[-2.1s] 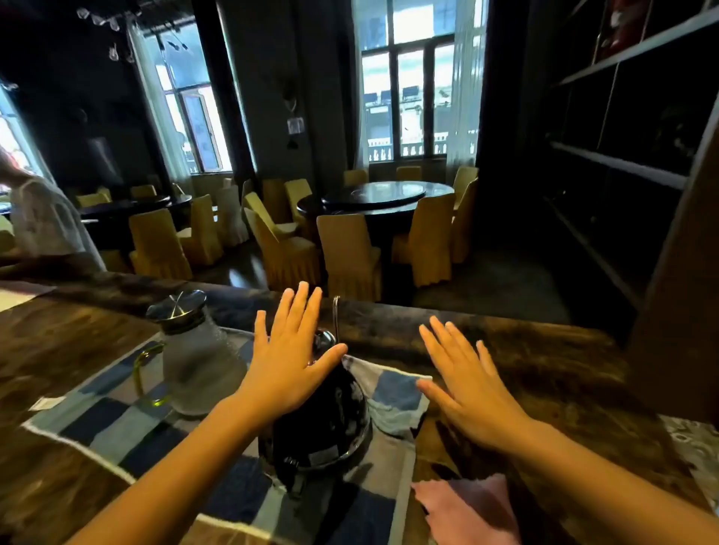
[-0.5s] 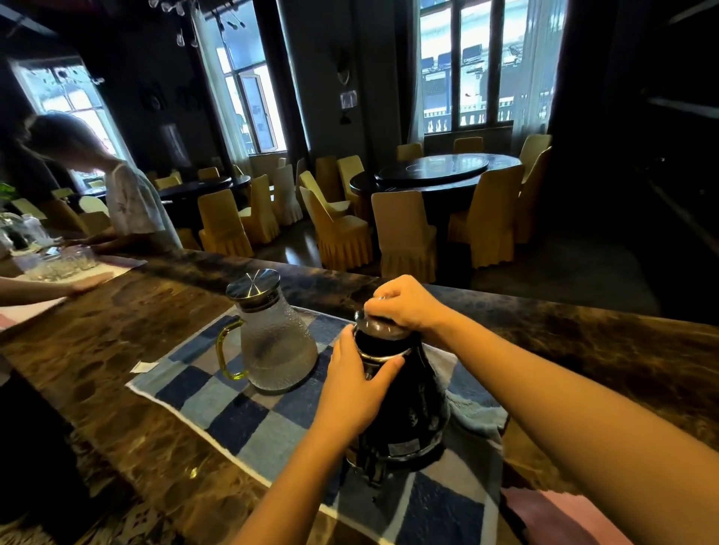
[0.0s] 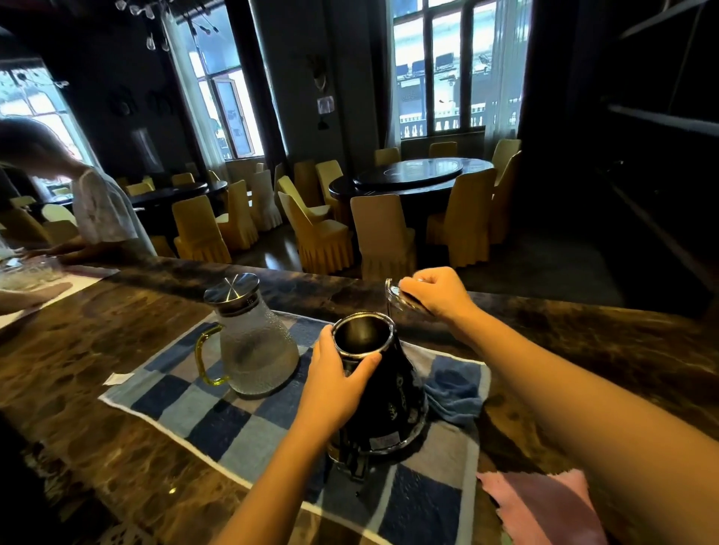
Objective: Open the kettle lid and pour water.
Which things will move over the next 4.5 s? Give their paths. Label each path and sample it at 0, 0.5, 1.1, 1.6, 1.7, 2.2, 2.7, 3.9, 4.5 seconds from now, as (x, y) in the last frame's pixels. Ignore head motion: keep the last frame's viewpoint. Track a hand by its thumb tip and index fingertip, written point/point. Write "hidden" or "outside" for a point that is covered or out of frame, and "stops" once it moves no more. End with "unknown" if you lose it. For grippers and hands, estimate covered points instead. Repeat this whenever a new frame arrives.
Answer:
shiny metal kettle lid: (406, 299) (517, 393) hidden hidden hidden hidden (530, 401) stops
textured glass pitcher with yellow handle: (253, 340) (253, 340) (253, 340) (253, 340) (253, 340) (253, 340) (247, 334) (262, 294) (360, 227)
left hand: (380, 353)/(350, 326) (378, 353)/(351, 328) (377, 353)/(347, 326) (377, 351)/(346, 324) (377, 351)/(345, 323) (372, 361)/(339, 331) (179, 393)/(186, 396) (232, 317)/(232, 284) (326, 249)/(331, 233)
right hand: (401, 283)/(417, 300) (507, 362)/(523, 387) (475, 372)/(468, 363) (463, 362)/(471, 355) (448, 344)/(454, 329) (263, 299)/(263, 306) (198, 336)/(201, 356) (255, 246)/(265, 263) (345, 150)/(373, 170)

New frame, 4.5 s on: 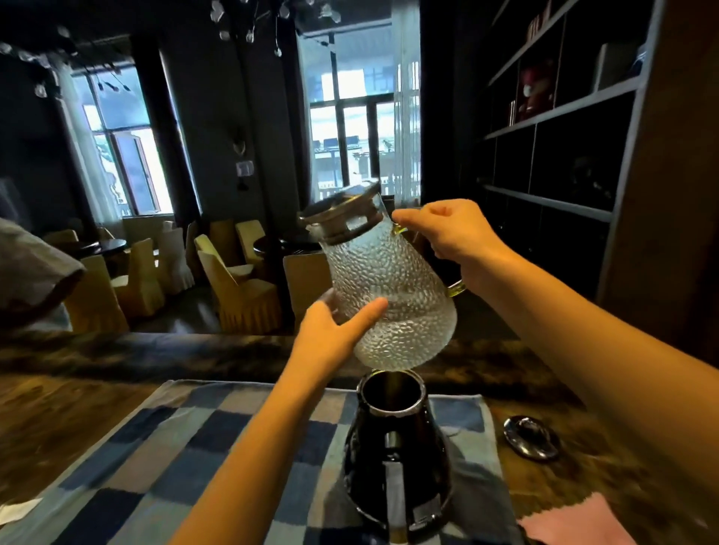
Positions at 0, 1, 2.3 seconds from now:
textured glass pitcher with yellow handle: (385, 281) (491, 350) (463, 348)
left hand: (388, 303)/(369, 287) (503, 357)/(489, 381) (474, 334)/(476, 363)
right hand: (392, 211)/(427, 229) (444, 288)/(477, 299) (392, 297)/(427, 293)

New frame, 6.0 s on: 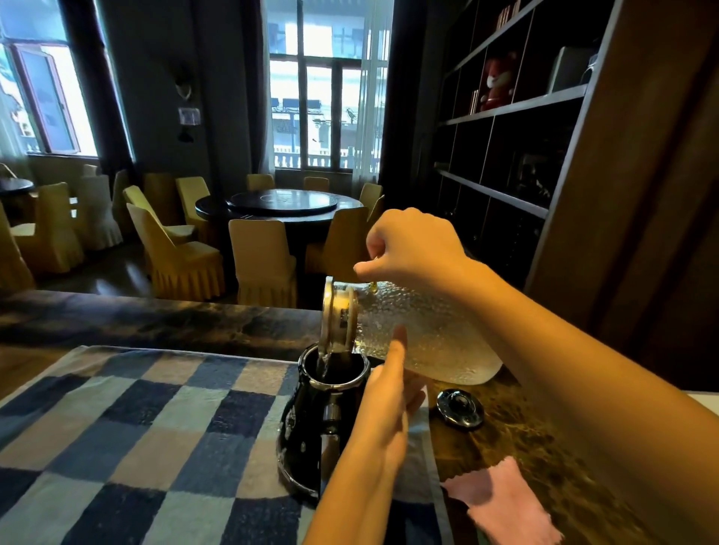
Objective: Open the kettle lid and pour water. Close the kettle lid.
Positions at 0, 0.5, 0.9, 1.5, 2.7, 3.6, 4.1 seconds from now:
textured glass pitcher with yellow handle: (413, 328) (447, 351) (432, 304) (224, 290) (174, 368) (173, 376) (173, 376)
left hand: (400, 328)/(424, 352) (432, 361)/(436, 373) (379, 334)/(386, 322) (160, 356)/(174, 336) (128, 394)/(140, 374) (130, 382)/(153, 374) (342, 390)/(302, 351)
right hand: (355, 262)/(385, 269) (415, 271)/(458, 290) (453, 206)/(501, 233) (244, 215)/(247, 248) (128, 377)/(117, 397) (113, 411)/(116, 357) (430, 340)/(423, 336)

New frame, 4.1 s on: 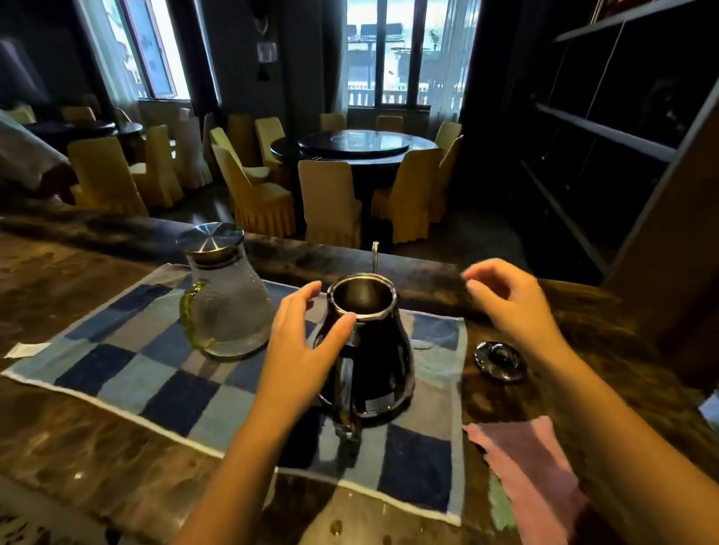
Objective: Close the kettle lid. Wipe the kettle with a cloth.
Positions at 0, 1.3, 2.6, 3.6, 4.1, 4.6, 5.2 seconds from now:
shiny metal kettle lid: (500, 361) (362, 292) (360, 297) (381, 293) stops
pink and green cloth: (528, 480) (528, 480) (528, 480) (563, 514) (428, 309) (400, 336) (397, 338)
left hand: (356, 317)/(327, 279) (385, 312)/(343, 286) (385, 318)/(343, 286) (374, 328)/(348, 284) (381, 274)/(385, 275) stops
right hand: (467, 284)/(459, 279) (342, 273)/(373, 277) (364, 269)/(367, 276) (533, 475)/(529, 462) (428, 298)/(417, 324) (399, 315)/(381, 309) (407, 318)/(396, 296)

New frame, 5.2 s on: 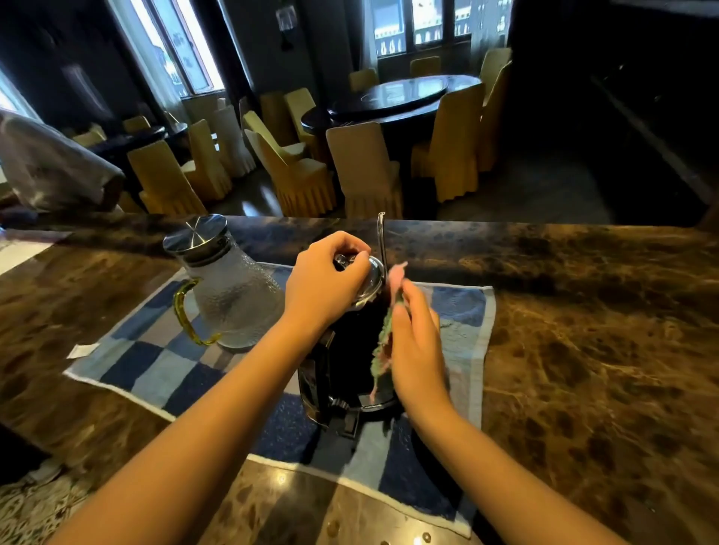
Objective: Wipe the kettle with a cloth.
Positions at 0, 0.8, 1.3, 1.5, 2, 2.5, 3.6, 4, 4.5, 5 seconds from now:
pink and green cloth: (388, 326) (398, 332) (389, 311) (394, 335) (385, 348) (399, 333) (388, 374) (399, 306) (381, 313) (393, 374)
left hand: (363, 251)/(370, 249) (364, 248)/(372, 246) (365, 250)/(373, 247) (364, 250)/(373, 246) (364, 250)/(370, 245) (364, 247)/(365, 240) stops
right hand: (398, 301)/(389, 275) (394, 273)/(374, 286) (398, 269)/(375, 270) (404, 316)/(395, 291) (403, 328)/(405, 297) (411, 307)/(397, 295) (378, 368)/(409, 327) (404, 276)/(383, 294) (387, 258)/(359, 256) (391, 354)/(408, 318)

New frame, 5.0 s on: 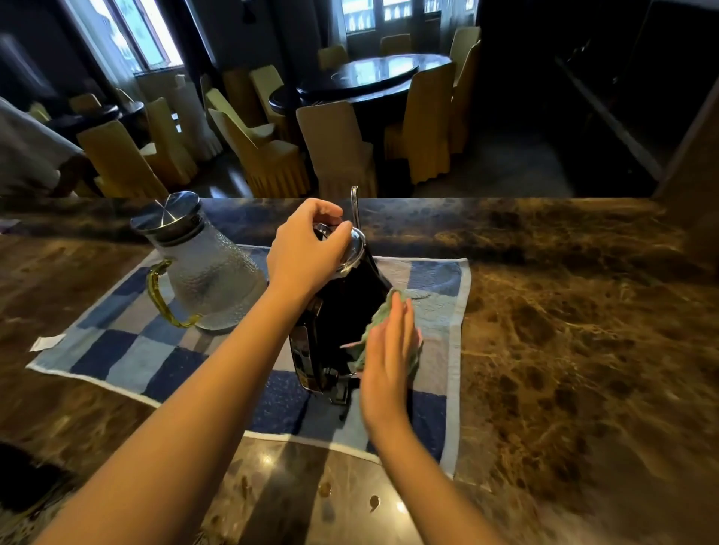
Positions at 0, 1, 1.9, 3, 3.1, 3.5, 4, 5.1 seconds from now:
pink and green cloth: (380, 334) (360, 288) (377, 319) (382, 285) (388, 305) (378, 361) (324, 275) (287, 232)
left hand: (347, 220)/(343, 211) (346, 220)/(342, 212) (347, 218)/(344, 211) (348, 218)/(341, 210) (348, 218)/(340, 209) (350, 214)/(337, 208) (300, 233)/(306, 221) (279, 228)/(295, 230)
right hand: (375, 322)/(389, 289) (367, 254)/(366, 228) (377, 302)/(377, 267) (374, 253)/(357, 259) (385, 270)/(366, 273) (382, 350)/(389, 316) (305, 247)/(288, 198) (291, 230)/(291, 240)

